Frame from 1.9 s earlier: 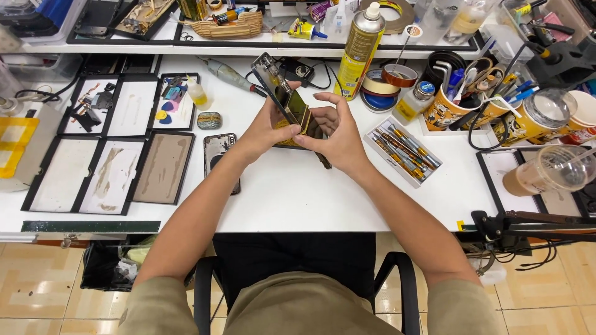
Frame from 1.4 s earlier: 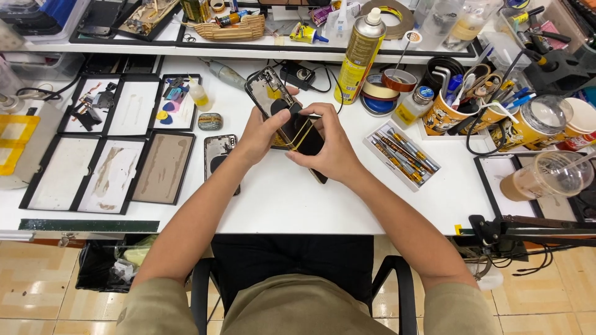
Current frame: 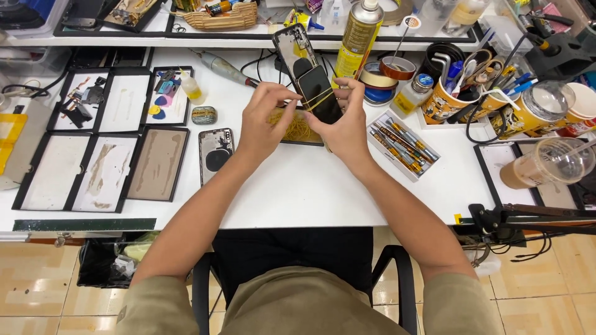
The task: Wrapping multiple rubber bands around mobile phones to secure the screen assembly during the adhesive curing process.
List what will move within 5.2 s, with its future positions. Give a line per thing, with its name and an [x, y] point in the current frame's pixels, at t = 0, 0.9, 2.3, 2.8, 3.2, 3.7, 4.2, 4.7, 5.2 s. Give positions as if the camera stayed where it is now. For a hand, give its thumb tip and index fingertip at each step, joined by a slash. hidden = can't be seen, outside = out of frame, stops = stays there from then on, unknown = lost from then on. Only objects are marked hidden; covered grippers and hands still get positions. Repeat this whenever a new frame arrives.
blue phone housing and gold phone banded together: [310, 82] [309, 80] [301, 104] [295, 97] [289, 103] [289, 108] [306, 110] [313, 109] [306, 112]
left hand: [295, 102]/[298, 98] [297, 105]/[286, 78] [291, 110]/[290, 98] [305, 110]/[288, 79] [304, 122]/[294, 77] [298, 106]/[292, 81] [282, 128]/[277, 118] [276, 129]/[281, 120] [274, 112]/[276, 107]
right hand: [305, 114]/[338, 82] [299, 115]/[340, 85] [290, 134]/[320, 104] [300, 121]/[323, 80] [296, 130]/[312, 88] [292, 139]/[304, 89] [297, 123]/[305, 95] [311, 106]/[299, 111] [299, 123]/[302, 104]

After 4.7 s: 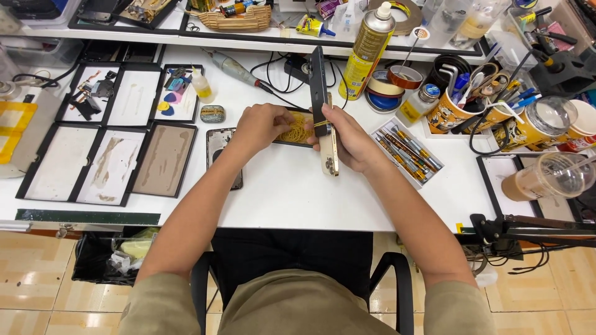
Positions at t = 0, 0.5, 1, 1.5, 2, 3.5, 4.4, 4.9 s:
blue phone housing and gold phone banded together: [323, 112] [317, 114] [301, 124] [304, 123] [304, 123] [319, 139] [325, 148] [328, 135]
yellow rubber band: hidden [289, 111] [285, 98] [280, 98] [264, 87] [293, 128] [303, 129] [317, 133]
left hand: [285, 130]/[290, 121] [284, 113]/[287, 108] [293, 93]/[292, 89] [289, 93]/[293, 93] [257, 65]/[268, 79] [281, 81]/[302, 114] [298, 109]/[299, 125] [298, 139]/[302, 127]
right hand: [322, 108]/[309, 113] [310, 125]/[313, 107] [303, 158]/[301, 104] [310, 149]/[301, 113] [307, 145]/[306, 107] [339, 160]/[311, 132] [337, 172]/[318, 135] [331, 156]/[327, 121]

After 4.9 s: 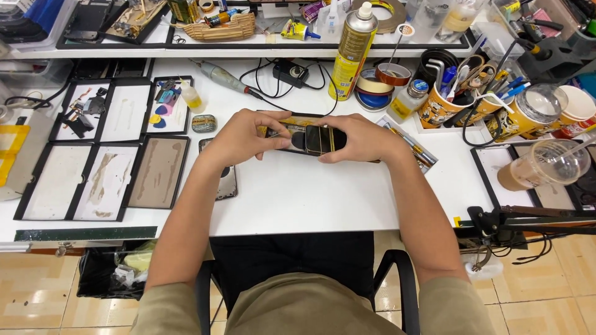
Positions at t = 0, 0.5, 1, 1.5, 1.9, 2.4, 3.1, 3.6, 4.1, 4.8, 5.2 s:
blue phone housing and gold phone banded together: [317, 140] [301, 121] [310, 104] [300, 110] [284, 113] [288, 103] [286, 104] [310, 92] [305, 94] [307, 97] [310, 98]
yellow rubber band: [305, 139] [310, 123] [314, 107] hidden hidden hidden hidden hidden hidden hidden hidden
left hand: [286, 146]/[290, 134] [311, 143]/[313, 132] [306, 125]/[306, 101] [301, 121]/[290, 95] [288, 109]/[276, 79] [295, 121]/[287, 82] [288, 110]/[258, 68] [298, 118]/[299, 110] [301, 119]/[300, 118] [287, 108]/[275, 87] [290, 110]/[287, 105]
right hand: [321, 161]/[315, 126] [312, 147]/[314, 111] [302, 129]/[327, 93] [295, 142]/[315, 102] [290, 144]/[298, 106] [291, 136]/[304, 101] [290, 140]/[307, 96] [302, 123]/[332, 83] [300, 126]/[328, 84] [326, 105]/[293, 112] [333, 102]/[292, 113]

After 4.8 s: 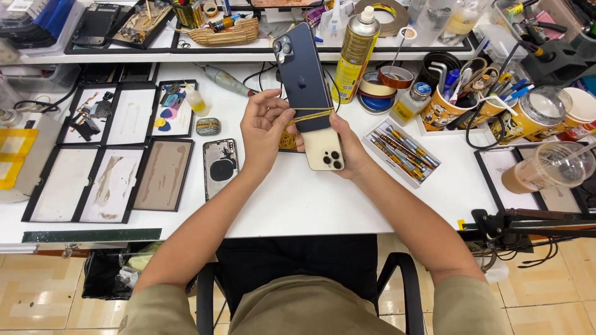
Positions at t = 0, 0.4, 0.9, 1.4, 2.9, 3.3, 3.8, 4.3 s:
blue phone housing and gold phone banded together: [310, 100] [313, 101] [313, 102] [309, 101] [303, 122] [313, 117] [299, 124] [291, 149]
left hand: [290, 110]/[278, 90] [293, 112]/[290, 107] [293, 112]/[294, 112] [283, 104]/[290, 106] [254, 85]/[293, 112] [290, 143]/[290, 137] [284, 137]/[281, 129] [283, 107]/[280, 93]
right hand: [329, 108]/[296, 114] [336, 105]/[295, 115] [336, 101]/[296, 112] [330, 103]/[294, 115] [297, 140]/[304, 111] [315, 113]/[307, 113] [308, 124]/[303, 116] [298, 149]/[294, 112]

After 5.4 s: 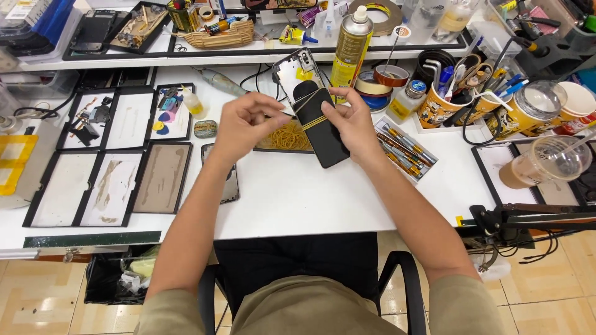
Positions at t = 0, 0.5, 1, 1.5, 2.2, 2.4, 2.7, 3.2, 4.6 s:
blue phone housing and gold phone banded together: [312, 108] [307, 110] [300, 114] [294, 108] [295, 107] [295, 107] [306, 100] [295, 146] [316, 156]
yellow rubber band: [303, 101] [296, 103] [300, 118] hidden hidden hidden hidden hidden hidden
left hand: [286, 121]/[282, 107] [304, 135]/[311, 128] [292, 115]/[293, 124] [287, 111]/[286, 121] [288, 112]/[288, 123] [288, 112]/[288, 123] [287, 111]/[285, 131] [281, 116]/[286, 139] [277, 149]/[286, 143]
right hand: [321, 106]/[325, 90] [319, 109]/[320, 100] [310, 112]/[313, 105] [311, 115]/[311, 104] [311, 111]/[313, 104] [311, 111]/[315, 104] [325, 101]/[329, 98] [307, 136]/[303, 138] [315, 137]/[308, 134]

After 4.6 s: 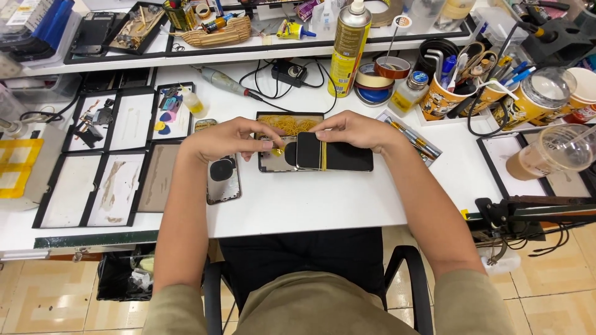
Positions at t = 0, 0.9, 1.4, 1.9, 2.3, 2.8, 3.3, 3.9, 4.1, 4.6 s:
blue phone housing and gold phone banded together: [315, 153] [294, 107] [289, 112] [287, 125] [299, 104] [297, 102] [297, 100] [287, 111] [294, 108] [294, 125]
left hand: [274, 147]/[284, 141] [294, 121]/[296, 120] [285, 111]/[283, 111] [293, 120]/[290, 119] [286, 111]/[281, 102] [293, 114]/[289, 105] [296, 116]/[292, 105] [281, 125]/[273, 113] [251, 135]/[219, 120] [274, 168]/[242, 115]
right hand: [314, 134]/[306, 130] [313, 106]/[313, 95] [307, 107]/[308, 97] [306, 115]/[299, 99] [319, 104]/[317, 88] [318, 103]/[319, 98] [321, 98]/[323, 94] [299, 114]/[297, 112] [305, 113]/[304, 107] [306, 114]/[293, 117]

